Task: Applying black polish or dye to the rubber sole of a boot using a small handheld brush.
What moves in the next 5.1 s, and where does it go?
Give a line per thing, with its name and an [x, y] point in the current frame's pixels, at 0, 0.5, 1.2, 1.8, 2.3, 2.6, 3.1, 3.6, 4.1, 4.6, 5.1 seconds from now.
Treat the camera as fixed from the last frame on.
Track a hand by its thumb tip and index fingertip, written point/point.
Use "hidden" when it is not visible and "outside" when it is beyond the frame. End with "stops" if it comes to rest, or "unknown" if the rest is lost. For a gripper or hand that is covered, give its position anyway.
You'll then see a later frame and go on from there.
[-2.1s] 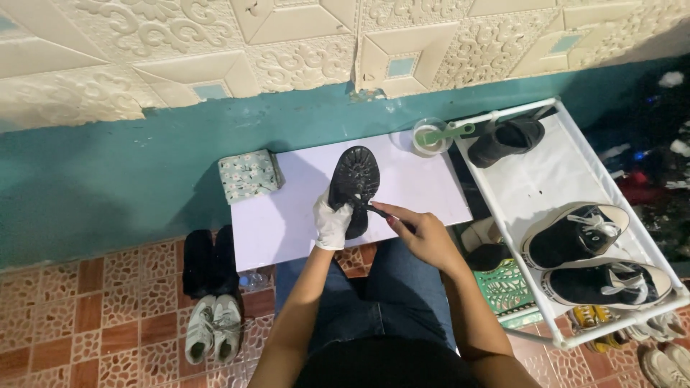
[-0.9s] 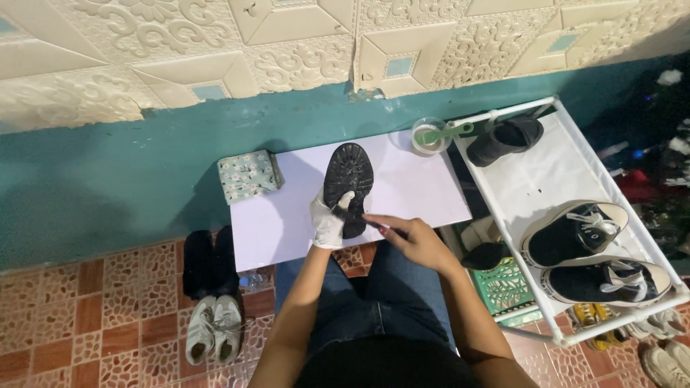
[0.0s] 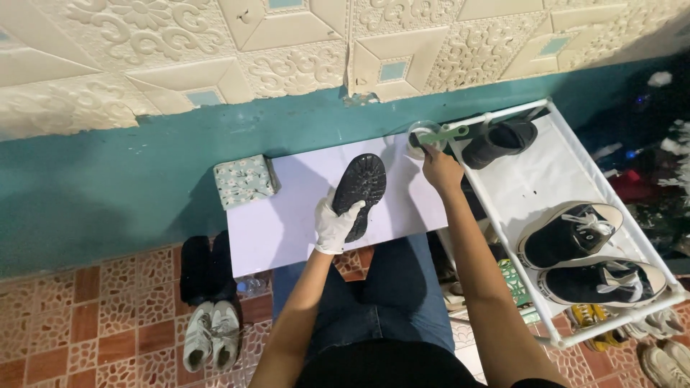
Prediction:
black boot: [359, 192] [356, 194] [354, 191] [359, 193] [366, 191] [371, 190] [368, 189] [371, 190] [380, 192] [384, 193] [377, 187]
small black brush: [424, 150] [463, 110] [391, 185] [378, 197] [388, 196] [400, 180] [394, 183] [396, 177] [405, 170] [406, 173] [399, 189]
left hand: [370, 202]/[352, 195] [369, 202]/[354, 197] [368, 198]/[352, 193] [368, 203]/[352, 196] [380, 204]/[359, 190] [382, 207]/[365, 188] [381, 205]/[361, 188] [382, 207]/[365, 190] [387, 213]/[373, 191] [387, 212]/[374, 192] [382, 209]/[370, 191]
right hand: [428, 155]/[426, 149] [471, 138]/[471, 115] [401, 212]/[402, 181] [387, 227]/[382, 198] [395, 223]/[393, 195] [406, 205]/[404, 179] [400, 205]/[398, 176] [401, 202]/[400, 174] [411, 202]/[409, 176] [412, 204]/[413, 179] [406, 213]/[404, 188]

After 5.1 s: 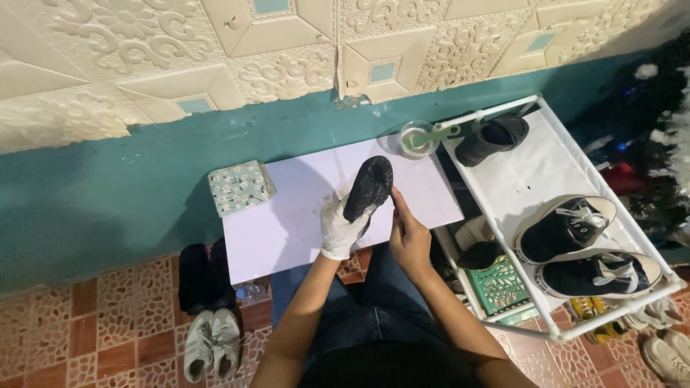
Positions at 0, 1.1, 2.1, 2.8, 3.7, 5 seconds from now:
black boot: [369, 189] [383, 204] [370, 202] [361, 196] [359, 193] [356, 194]
small black brush: [390, 190] [389, 187] [385, 212] [383, 198] stops
left hand: [375, 210]/[362, 193] [379, 220]/[376, 201] [371, 216]/[361, 202] [367, 207]/[352, 200] [370, 204]/[351, 195] [369, 206]/[347, 194]
right hand: [398, 213]/[395, 188] [401, 212]/[395, 188] [395, 235]/[391, 213] [394, 218]/[389, 196] [401, 219]/[392, 196] [398, 224]/[390, 197]

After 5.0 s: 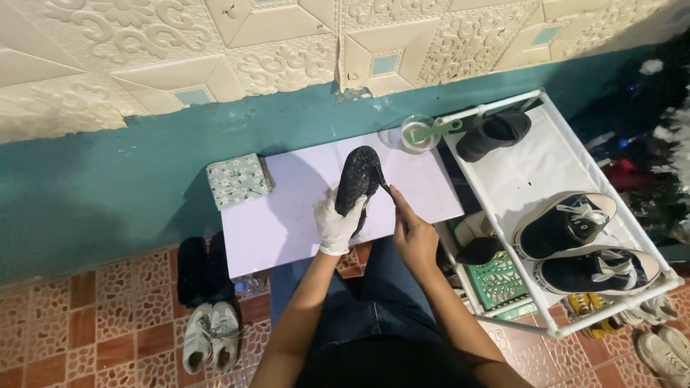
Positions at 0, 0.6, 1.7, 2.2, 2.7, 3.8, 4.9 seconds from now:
small black brush: [385, 186] [430, 149] [426, 142] [380, 179] [377, 187] [384, 176] [387, 187]
right hand: [401, 215]/[392, 188] [435, 170]/[432, 149] [430, 159]/[427, 141] [396, 199]/[385, 181] [395, 206]/[384, 187] [401, 198]/[391, 176] [402, 209]/[392, 185]

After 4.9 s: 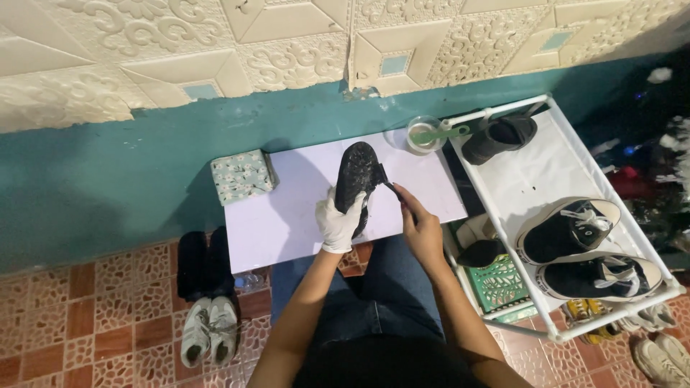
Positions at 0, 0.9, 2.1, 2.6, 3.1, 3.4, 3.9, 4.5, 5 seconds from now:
black boot: [357, 182] [350, 179] [346, 184] [344, 183] stops
small black brush: [389, 185] [376, 190] [376, 193] [367, 203] [376, 194] [365, 203] [368, 199] [372, 199] [365, 205]
left hand: [369, 194]/[345, 185] [368, 189]/[346, 186] [364, 190]/[341, 187] [359, 190]/[341, 189] stops
right hand: [404, 208]/[395, 184] [391, 219]/[383, 192] [390, 220]/[381, 193] [383, 230]/[373, 204] [390, 219]/[381, 194] [381, 229]/[371, 204] [384, 223]/[374, 200] [389, 223]/[379, 199] [379, 230]/[369, 205]

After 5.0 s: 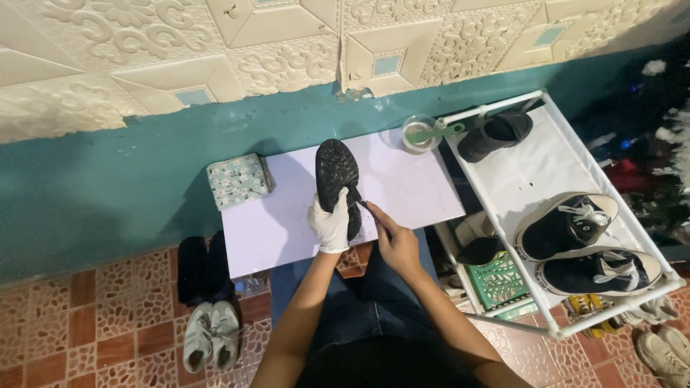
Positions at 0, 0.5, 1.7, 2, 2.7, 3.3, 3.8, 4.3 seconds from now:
black boot: [337, 181] [335, 179] [346, 177] [351, 181] [343, 177] [359, 182] stops
small black brush: [363, 204] [367, 203] [364, 214] [368, 197] [359, 218] [373, 200] [373, 204] [374, 217]
left hand: [354, 186]/[334, 187] [350, 184]/[333, 187] [336, 181]/[340, 183] [350, 184]/[342, 182] [330, 182]/[337, 183] [357, 186]/[348, 182] stops
right hand: [378, 228]/[368, 203] [383, 225]/[372, 202] [370, 230]/[366, 211] [375, 216]/[372, 194] [365, 236]/[360, 219] [380, 221]/[376, 202] [380, 224]/[374, 206] [376, 229]/[373, 208]

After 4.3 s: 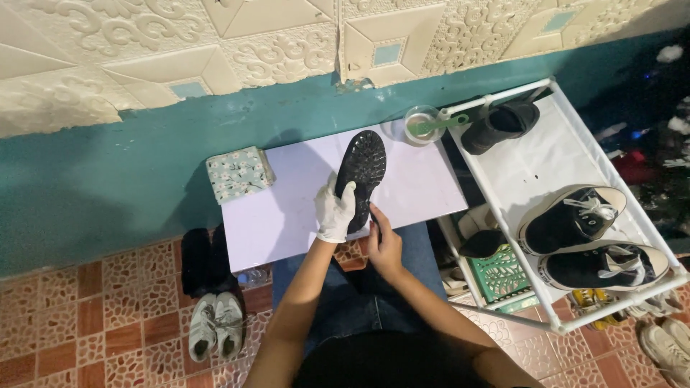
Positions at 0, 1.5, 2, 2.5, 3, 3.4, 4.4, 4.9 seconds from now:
black boot: [361, 178] [371, 180] [372, 180] [371, 181] [368, 181] [370, 184] [375, 188] [366, 183]
small black brush: [372, 213] [382, 199] [390, 194] [390, 189] [392, 197] [388, 194] [386, 207] [378, 213]
left hand: [359, 181]/[346, 176] [373, 191]/[360, 182] [376, 190]/[362, 179] [373, 191]/[358, 182] [369, 191]/[353, 181] [370, 196]/[359, 185] [372, 198]/[361, 191] [366, 194]/[353, 186]
right hand: [374, 225]/[371, 204] [383, 214]/[384, 192] [391, 207]/[392, 185] [393, 205]/[394, 184] [393, 206]/[392, 184] [396, 212]/[392, 195] [395, 223]/[391, 207] [387, 229]/[384, 214]

